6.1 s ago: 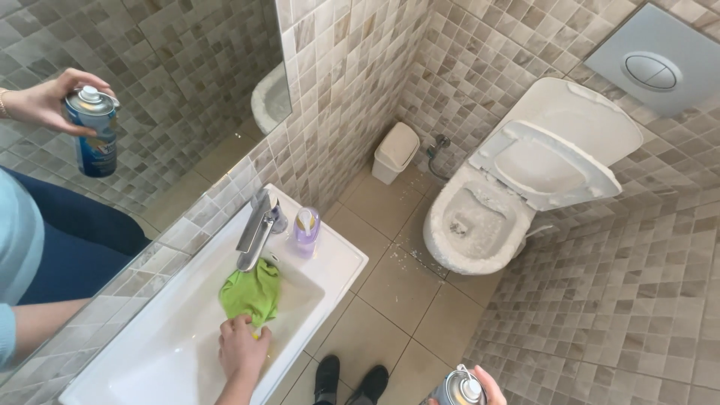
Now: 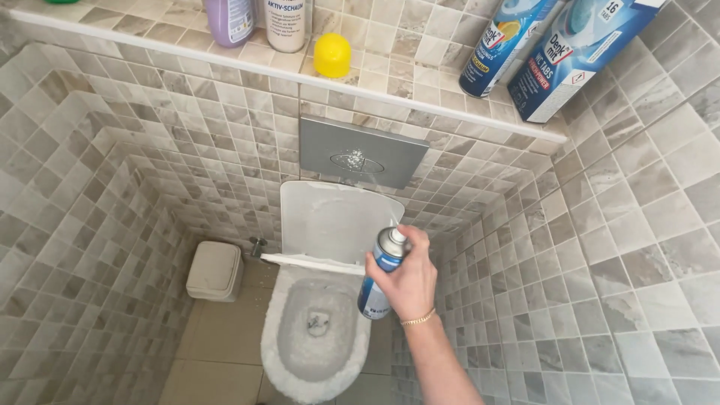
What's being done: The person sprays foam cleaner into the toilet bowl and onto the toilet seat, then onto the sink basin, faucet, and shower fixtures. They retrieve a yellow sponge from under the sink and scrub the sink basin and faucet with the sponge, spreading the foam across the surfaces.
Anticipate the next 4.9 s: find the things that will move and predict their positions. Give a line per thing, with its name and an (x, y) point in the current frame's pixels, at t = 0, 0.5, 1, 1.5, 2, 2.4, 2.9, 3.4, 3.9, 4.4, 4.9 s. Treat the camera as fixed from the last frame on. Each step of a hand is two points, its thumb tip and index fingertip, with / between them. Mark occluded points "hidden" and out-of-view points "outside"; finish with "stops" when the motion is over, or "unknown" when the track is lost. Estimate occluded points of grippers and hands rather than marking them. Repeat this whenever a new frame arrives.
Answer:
blue foam cleaner spray can: (380, 276) (394, 287) outside outside outside outside outside outside outside outside outside
right hand: (371, 260)/(406, 232) (377, 276)/(411, 247) outside outside outside outside outside outside unknown

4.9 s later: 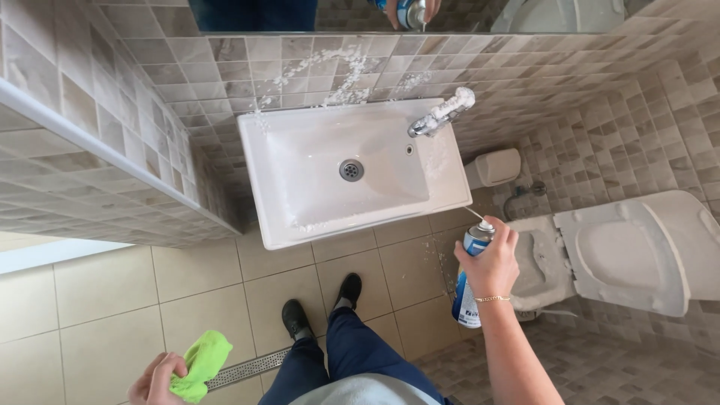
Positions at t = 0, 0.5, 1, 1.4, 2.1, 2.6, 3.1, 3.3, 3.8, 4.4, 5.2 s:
blue foam cleaner spray can: (471, 276) (484, 253) (392, 243) (452, 255) (319, 232) (348, 250) (491, 261) (513, 227) (454, 197) (273, 352) outside
green cleaning cloth: (200, 364) (221, 343) (236, 335) (213, 354) (221, 352) (222, 356) (228, 346) (229, 333) (309, 341) outside outside
left hand: (173, 374)/(188, 380) (193, 364)/(201, 359) (208, 336)/(213, 361) (185, 367)/(196, 373) (196, 351)/(197, 377) (199, 354)/(202, 378) (197, 364)/(207, 363) (205, 351)/(213, 349) (281, 352)/(286, 375) outside outside
right hand: (455, 246)/(483, 221) (472, 221)/(507, 200) (377, 233)/(393, 201) (433, 231)/(454, 203) (313, 243)/(316, 209) (344, 256)/(346, 225) (479, 232)/(504, 207) (498, 197)/(532, 172) (429, 177)/(443, 142) (242, 377)/(193, 360) outside

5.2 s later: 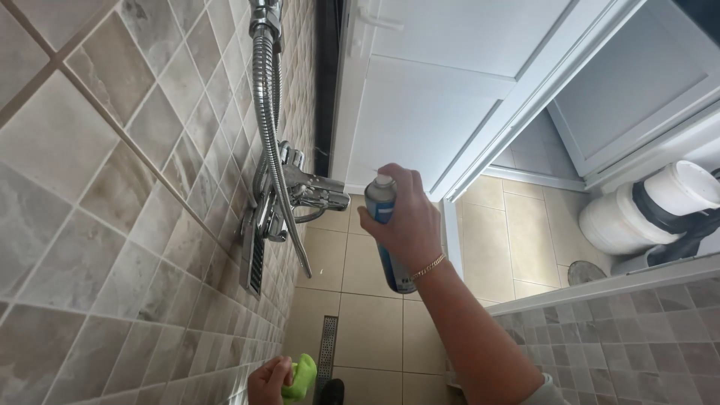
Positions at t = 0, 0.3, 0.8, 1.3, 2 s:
blue foam cleaner spray can: (388, 234) (365, 229) (324, 278) (331, 318) (397, 213)
green cleaning cloth: (300, 377) (299, 369) (310, 359) (308, 368) (318, 365)
left hand: (287, 361)/(285, 387) (286, 351)/(285, 377) (300, 340)/(293, 365) (299, 345)/(294, 371) (310, 342)/(303, 368)
right hand: (359, 216)/(379, 179) (337, 221)/(350, 183) (307, 289)/(312, 251) (316, 329)/(320, 294) (364, 208)/(409, 159)

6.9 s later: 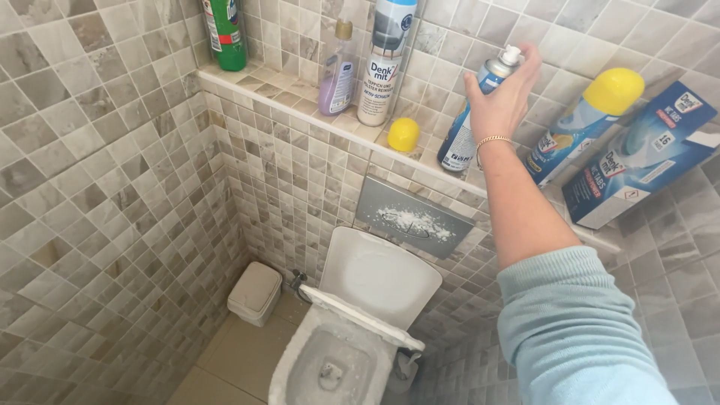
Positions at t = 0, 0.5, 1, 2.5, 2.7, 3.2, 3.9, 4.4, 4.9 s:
right hand: (468, 76)/(518, 48) (463, 80)/(516, 52) (219, 226)/(216, 192) outside outside outside outside outside outside

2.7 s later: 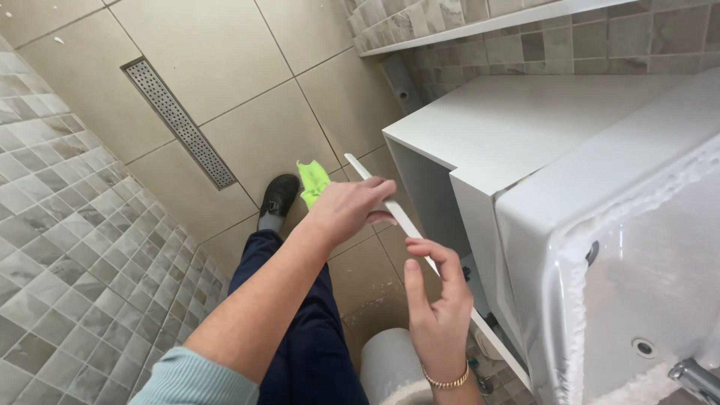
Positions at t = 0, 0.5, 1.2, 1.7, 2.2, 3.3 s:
green cleaning cloth: (313, 182) (313, 196) (318, 201) (318, 201) (321, 207) (376, 176)
white cabinet door: (416, 242) (374, 227) (364, 210) (365, 207) (373, 219) (446, 207)
yellow and green sponge: hidden hidden hidden hidden (365, 132) (471, 290)
left hand: (399, 219)/(379, 199) (388, 230)/(386, 210) (387, 220)/(373, 210) (386, 216)/(374, 205) (391, 226)/(383, 207) (442, 186)/(431, 148)
right hand: (414, 262)/(411, 252) (404, 218)/(408, 219) (472, 165)/(495, 163) (469, 169)/(472, 173) (368, 169)/(365, 150) (478, 320)/(495, 315)

